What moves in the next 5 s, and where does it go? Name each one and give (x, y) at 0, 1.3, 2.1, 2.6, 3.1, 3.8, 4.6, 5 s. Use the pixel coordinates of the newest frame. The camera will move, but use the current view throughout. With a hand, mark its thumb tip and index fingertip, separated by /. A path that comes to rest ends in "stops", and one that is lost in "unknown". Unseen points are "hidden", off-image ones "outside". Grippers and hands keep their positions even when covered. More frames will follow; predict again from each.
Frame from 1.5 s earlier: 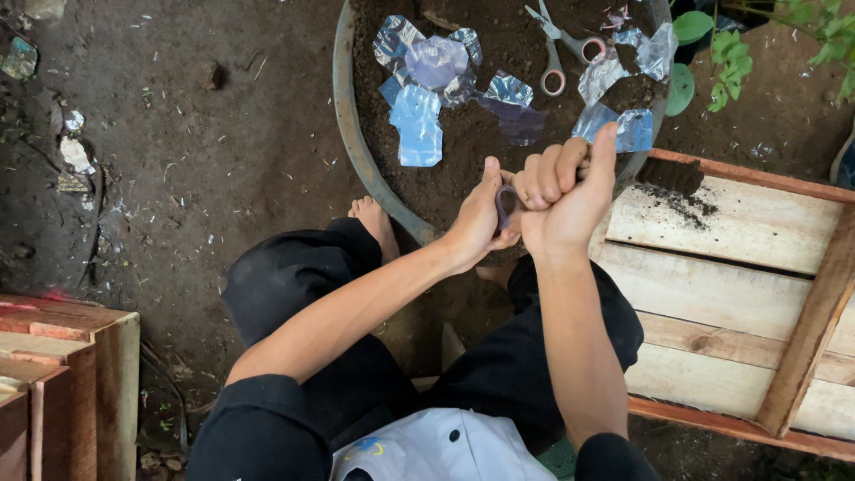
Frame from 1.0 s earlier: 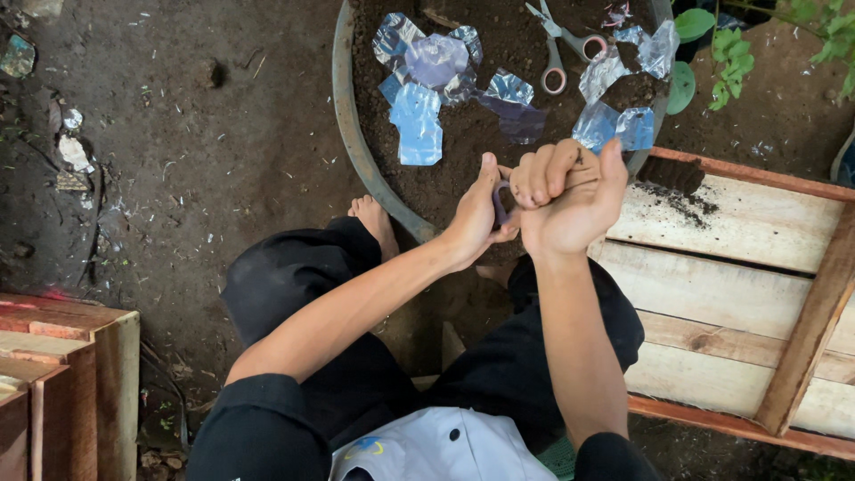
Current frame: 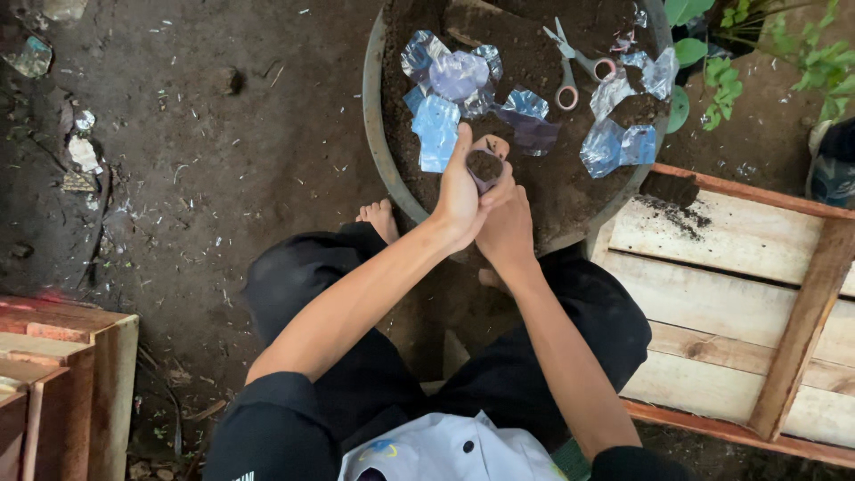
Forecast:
small purple plastic seedling tube: (484, 168) (516, 196) (526, 181) (561, 182) (600, 176) (761, 209) (714, 191) (706, 195)
left hand: (463, 127)/(505, 157) (510, 160)/(529, 188) (503, 145)/(526, 180) (489, 154)/(548, 162) (505, 157)/(570, 152) (542, 154)/(552, 143) (543, 153)/(563, 142) (548, 155)/(565, 141)
right hand: (464, 200)/(475, 199) (621, 141)/(569, 189) (597, 90)/(569, 111) (527, 187)/(564, 171) (550, 171)/(572, 161) (726, 210)/(736, 213) (757, 197)/(713, 193) (739, 200)/(725, 195)

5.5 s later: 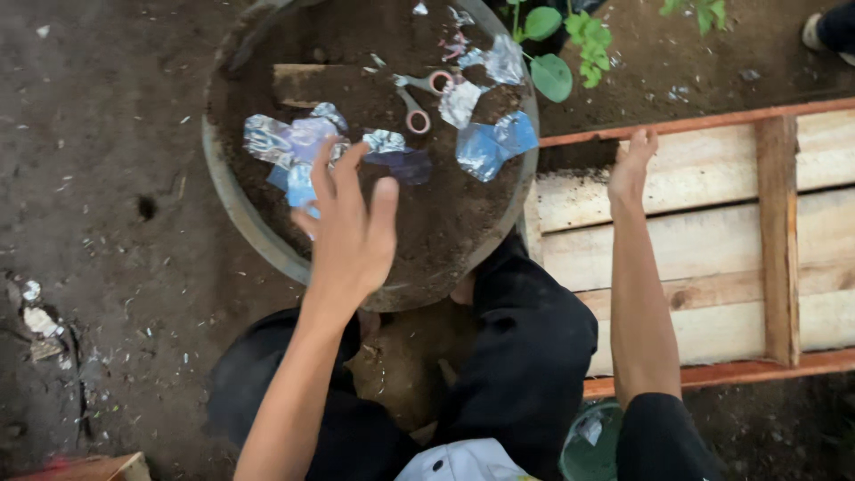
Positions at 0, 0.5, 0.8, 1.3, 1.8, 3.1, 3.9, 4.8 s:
small purple plastic seedling tube: (409, 167) (409, 167) (409, 167) (401, 146) (412, 162) (415, 165) (411, 174) (388, 166)
left hand: (393, 187)/(372, 148) (302, 194)/(304, 170) (310, 180)/(290, 150) (333, 123)/(369, 130) (396, 167)/(393, 157) (399, 157)/(406, 159) (407, 163)/(415, 164) (399, 171)/(389, 134)
right hand: (645, 130)/(654, 129) (487, 168)/(484, 144) (421, 171)/(424, 159) (420, 160)/(419, 148) (422, 167)/(418, 154) (431, 162)/(432, 119) (413, 183)/(410, 118) (397, 173)/(410, 118)

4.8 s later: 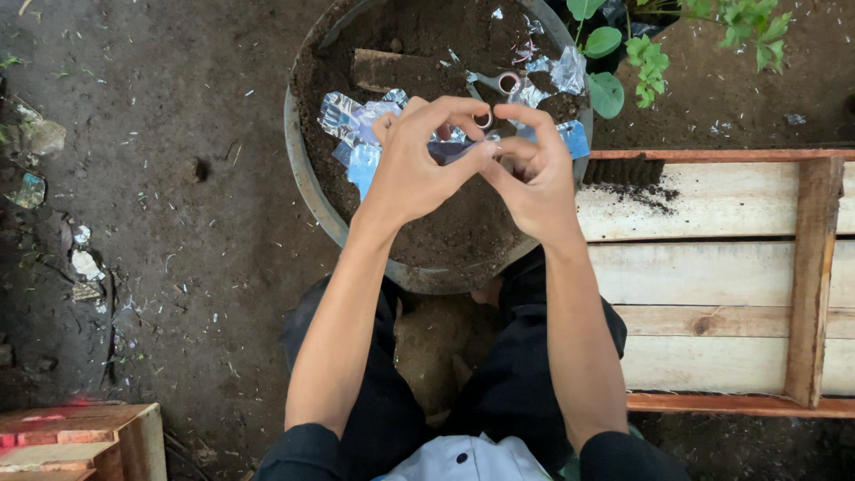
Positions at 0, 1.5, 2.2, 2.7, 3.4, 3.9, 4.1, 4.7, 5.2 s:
small purple plastic seedling tube: (461, 152) hidden (448, 150) (426, 146) (441, 210) (467, 219) stops
left hand: (489, 152)/(487, 117) (475, 150)/(463, 149) (484, 157)/(469, 139) (475, 157)/(453, 144) (468, 210)/(455, 196) (493, 230)/(473, 209) (497, 231)/(479, 218) (491, 229)/(472, 218) (481, 231)/(470, 216)
right hand: (477, 157)/(498, 108) (488, 203)/(445, 159) (439, 213)/(450, 185) (427, 221)/(437, 221) (515, 121)/(525, 153) (532, 126)/(523, 180) (530, 131)/(515, 184) (514, 136)/(498, 188) (540, 129)/(523, 181)

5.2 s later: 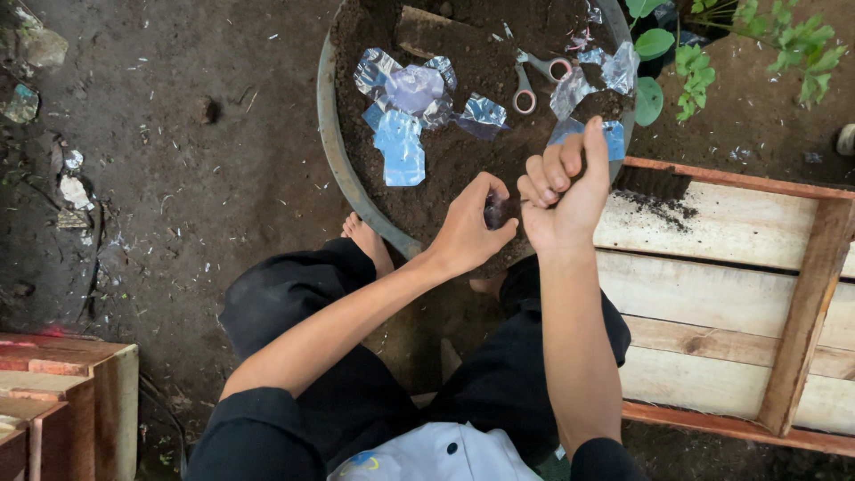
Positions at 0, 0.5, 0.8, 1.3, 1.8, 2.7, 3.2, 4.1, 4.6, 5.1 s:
small purple plastic seedling tube: (494, 210) (502, 205) (502, 210) (500, 213) (499, 210) (502, 210) (482, 196) (469, 195) (474, 204) (478, 202)
left hand: (510, 219)/(502, 201) (512, 218)/(516, 186) (518, 219)/(518, 195) (524, 222)/(518, 203) (524, 223)/(513, 203) (518, 220)/(514, 201) (506, 208)/(498, 196) (483, 218)/(493, 173) (483, 219)/(496, 191) (481, 204)/(491, 195)
right hand: (602, 122)/(572, 174) (608, 124)/(580, 173) (596, 124)/(569, 175) (601, 125)/(564, 176) (599, 126)/(558, 174) (613, 123)/(581, 175) (504, 158)/(531, 206) (485, 211)/(524, 221) (488, 201)/(519, 217) (479, 206)/(517, 224)

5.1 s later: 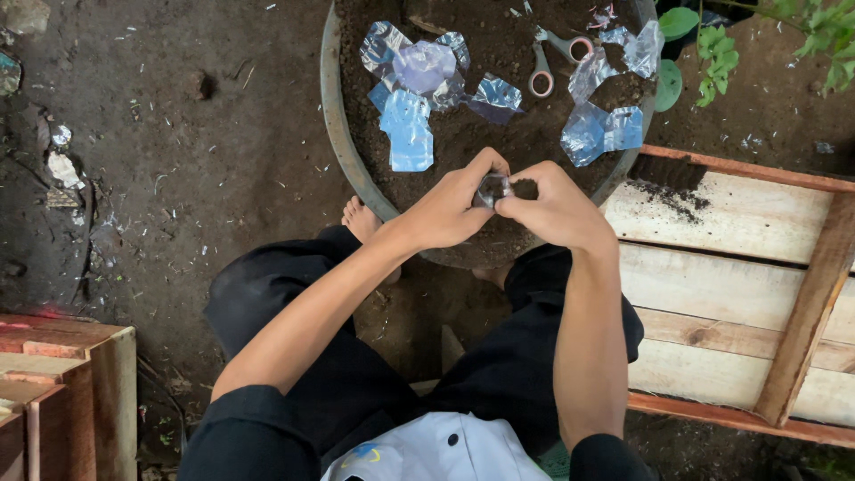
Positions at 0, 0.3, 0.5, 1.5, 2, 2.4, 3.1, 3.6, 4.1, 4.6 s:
small purple plastic seedling tube: (492, 191) (494, 187) (490, 189) (506, 201) (504, 208) (516, 216) (505, 200) (512, 197) (518, 196) (520, 193)
left hand: (494, 194)/(505, 184) (492, 192)/(499, 181) (498, 194)/(503, 183) (510, 225)/(523, 178) (509, 219)/(515, 193) (511, 203)/(523, 194) (471, 163)/(508, 179) (477, 160)/(517, 178) (482, 159)/(518, 176) (484, 156)/(520, 174)
right hand: (493, 196)/(533, 217) (481, 183)/(535, 214) (496, 176)/(530, 216) (623, 117)/(591, 173) (616, 121)/(588, 176) (618, 123)/(588, 176) (611, 136)/(570, 188) (613, 131)/(570, 183) (646, 133)/(588, 183) (644, 128)/(596, 176)

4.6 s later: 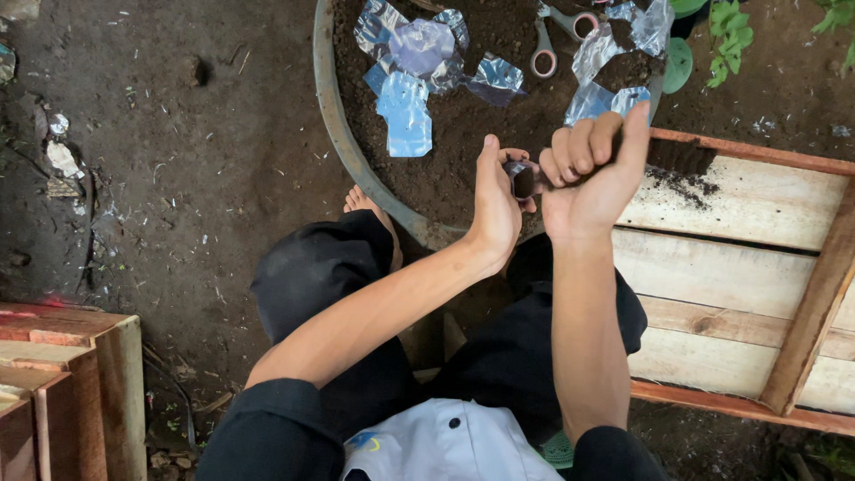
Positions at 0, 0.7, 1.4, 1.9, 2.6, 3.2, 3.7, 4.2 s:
small purple plastic seedling tube: (521, 179) (525, 178) (514, 179) (514, 157) (469, 120) (482, 163) (498, 161) (514, 162)
left hand: (484, 141)/(522, 159) (485, 144)/(524, 160) (482, 143)/(525, 162) (463, 127)/(507, 139) (404, 88)/(463, 102) (437, 125)/(480, 145) (452, 130)/(497, 143) (451, 135)/(506, 139)
right hand: (651, 108)/(600, 160) (658, 124)/(598, 169) (636, 130)/(556, 178) (516, 170)/(533, 131) (456, 211)/(461, 180) (520, 157)/(511, 136) (493, 182)/(509, 147) (486, 172)/(507, 147)

